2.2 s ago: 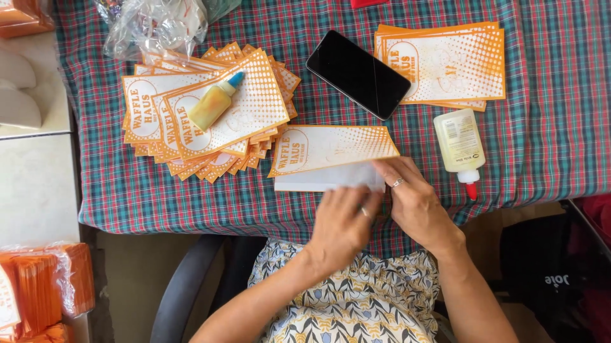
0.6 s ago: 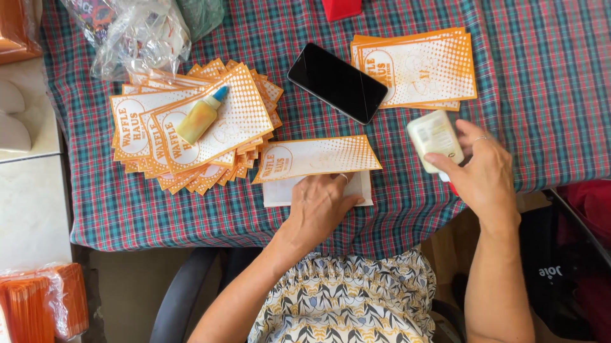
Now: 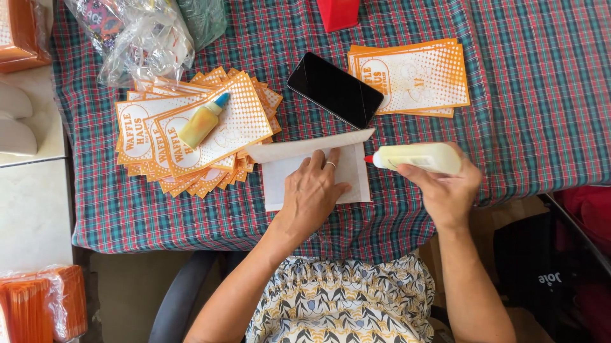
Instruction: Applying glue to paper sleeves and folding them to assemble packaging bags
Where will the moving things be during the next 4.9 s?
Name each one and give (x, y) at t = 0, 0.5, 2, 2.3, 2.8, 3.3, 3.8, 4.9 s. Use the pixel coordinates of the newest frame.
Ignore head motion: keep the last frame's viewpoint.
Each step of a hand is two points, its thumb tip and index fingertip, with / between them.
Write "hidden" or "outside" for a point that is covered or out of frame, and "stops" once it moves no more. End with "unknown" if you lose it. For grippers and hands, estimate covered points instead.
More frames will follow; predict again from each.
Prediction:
large glue bottle with red nozzle: (420, 158) (407, 145) (410, 148) (410, 150) (440, 192) (408, 200) (317, 211) (418, 153)
left hand: (346, 187)/(334, 151) (347, 199)/(334, 150) (348, 203)/(333, 155) (349, 213)/(335, 152) (349, 201)/(333, 159) (329, 201)/(322, 180) (329, 162)/(341, 158) (282, 210)/(289, 208)
right hand: (397, 169)/(419, 149) (391, 153)/(410, 137) (392, 153)/(415, 136) (393, 156)/(413, 140) (428, 198)/(446, 189) (397, 207)/(417, 193) (302, 219)/(314, 200) (363, 196)/(355, 198)

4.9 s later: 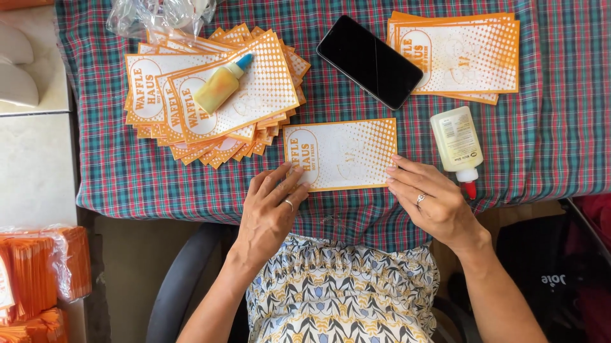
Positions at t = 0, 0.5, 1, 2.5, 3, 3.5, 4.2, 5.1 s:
small yellow glue bottle with blue cap: (219, 88) (219, 88) (219, 88) (158, 64) (234, 78) (217, 90) stops
orange and white printed paper sleeve: (341, 155) (341, 154) (342, 155) (237, 96) stops
orange and white printed paper sleeve: (458, 57) (458, 57) (458, 57) (458, 57) (456, 63) (494, 60) (347, 150) (349, 148)
left hand: (302, 189)/(308, 187) (304, 191)/(309, 187) (336, 163)/(343, 156) (175, 74)/(130, 46) (252, 82)/(238, 62) (318, 129)/(304, 110) (348, 185)/(346, 176) (368, 196)/(375, 191)
right hand: (391, 182)/(383, 183) (393, 176)/(386, 176) (397, 187)/(387, 131) (229, 165)/(223, 98) (474, 78)/(518, 61) (523, 90)/(554, 88) (435, 154)/(423, 145) (408, 169)/(382, 148)

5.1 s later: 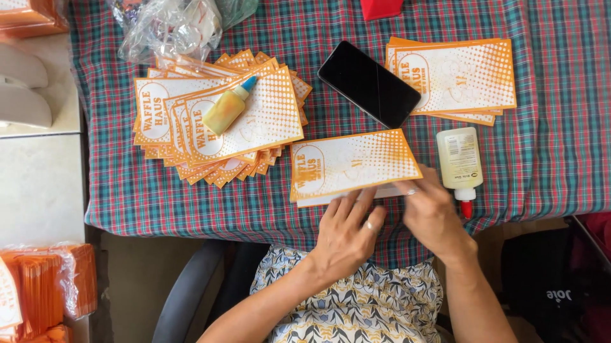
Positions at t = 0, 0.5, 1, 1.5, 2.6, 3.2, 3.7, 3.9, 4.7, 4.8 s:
large glue bottle with red nozzle: (460, 161) (463, 166) (447, 159) (447, 139) (427, 202) (366, 199) (464, 158) stops
orange and white printed paper sleeve: (353, 167) (346, 169) (345, 168) (344, 170) stops
left hand: (372, 215)/(378, 209) (374, 192)/(362, 164) (375, 182)/(366, 138) (375, 184)/(365, 147) (360, 169)/(353, 169) (351, 158)/(354, 175) (320, 219)/(333, 220) (313, 213)/(318, 204) (310, 209)/(313, 201) (311, 209)/(313, 201)
right hand: (411, 187)/(385, 167) (450, 180)/(471, 161) (423, 161)/(454, 149) (429, 141)/(453, 129) (409, 209)/(434, 195) (350, 215)/(366, 184) (469, 155)/(499, 131) (427, 181)/(428, 181) (393, 194)/(387, 187) (390, 194)/(383, 170)

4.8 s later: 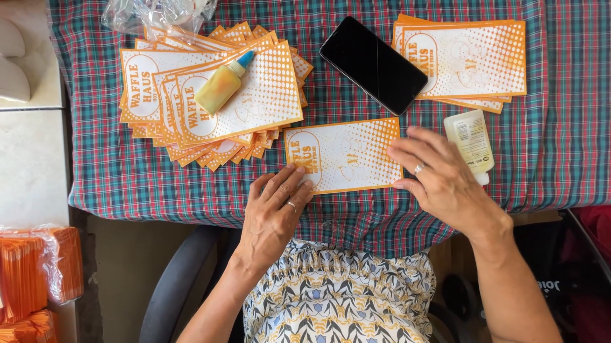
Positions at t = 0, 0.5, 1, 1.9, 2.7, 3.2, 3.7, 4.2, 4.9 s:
small yellow glue bottle with blue cap: (221, 88) (221, 88) (221, 88) (161, 73) (223, 87) (217, 96) stops
orange and white printed paper sleeve: (344, 156) (341, 157) (342, 157) (319, 132) (238, 98) stops
orange and white printed paper sleeve: (465, 60) (465, 60) (465, 60) (465, 60) (462, 60) (574, 50) (543, 33) (509, 46) (426, 157)
left hand: (309, 193)/(312, 184) (375, 186)/(382, 157) (302, 155)/(283, 132) (165, 82)/(117, 61) (243, 96)/(216, 70) (276, 120)/(263, 104) (350, 131)/(349, 111) (399, 110)/(422, 16) (410, 233)/(409, 197)
right hand: (392, 179)/(385, 154) (397, 184)/(390, 125) (398, 187)/(387, 124) (387, 142)/(355, 116) (484, 73)/(531, 56) (609, 81)/outside (585, 50)/(602, 56) (547, 62)/(555, 67) (445, 167)/(448, 153)

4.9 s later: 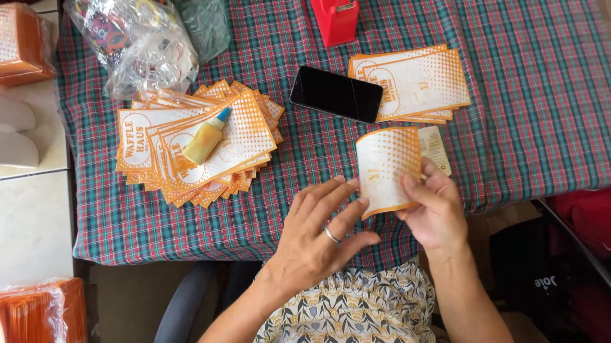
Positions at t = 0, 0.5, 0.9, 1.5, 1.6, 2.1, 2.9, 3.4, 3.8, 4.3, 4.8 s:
large glue bottle with red nozzle: (434, 152) (434, 152) (434, 152) (434, 152) (434, 152) (434, 152) (429, 162) (408, 154) (403, 139) (415, 156) (419, 172)
orange and white printed paper sleeve: (390, 170) (350, 174) (347, 169) (321, 177) (322, 176) (324, 182) (325, 180) (319, 178) stops
left hand: (380, 235)/(370, 202) (335, 207)/(342, 201) (318, 194)/(325, 185) (332, 206)/(325, 206) (331, 209)/(323, 206) (330, 197)/(320, 194) (353, 189)/(330, 210) (352, 195)/(335, 152) (350, 195)/(334, 151) (354, 193)/(336, 152) (354, 193)/(336, 152)
right hand: (405, 176)/(407, 164) (393, 180)/(403, 158) (414, 188)/(412, 171) (412, 191)/(408, 175) (409, 190)/(406, 175) (388, 183)/(368, 191) (418, 172)/(438, 145) (394, 163)/(417, 145) (389, 144)/(413, 125) (405, 159)/(426, 152) (408, 177)/(428, 169)

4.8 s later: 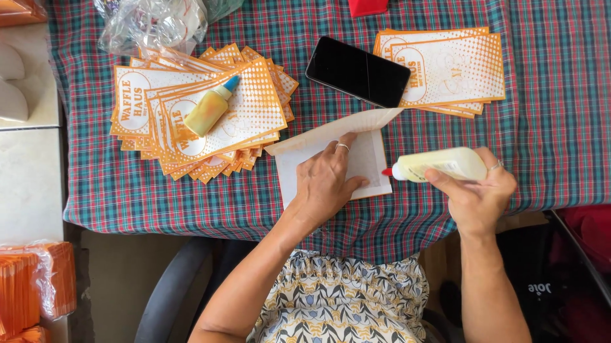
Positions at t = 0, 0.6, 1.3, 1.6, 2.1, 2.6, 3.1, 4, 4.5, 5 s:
large glue bottle with red nozzle: (440, 166) (440, 186) (338, 202) (464, 158) (444, 154) stops
small yellow glue bottle with blue cap: (209, 111) (209, 111) (209, 111) (209, 111) (209, 111) (209, 111) (209, 111) (209, 111) (209, 111) (106, 97)
orange and white printed paper sleeve: (333, 159) (333, 161) (338, 165) (339, 167) (333, 168) (331, 169) (332, 168) (333, 170) (327, 175) (256, 99)
left hand: (366, 180)/(352, 135) (361, 174)/(352, 136) (341, 154)/(343, 175) (360, 223)/(363, 221) (305, 208)/(310, 202) (305, 206)/(307, 200) (305, 217)/(306, 197) (294, 166)/(278, 145) (251, 156)/(245, 150) (115, 109)/(83, 94)
right hand: (428, 169)/(450, 163) (429, 191)/(450, 183) (334, 212)/(350, 192) (474, 153)/(503, 131) (388, 191)/(378, 193) (383, 191)/(377, 191) (391, 193)/(370, 154) (388, 192)/(371, 135) (327, 240)/(318, 169) (302, 125)/(254, 102)

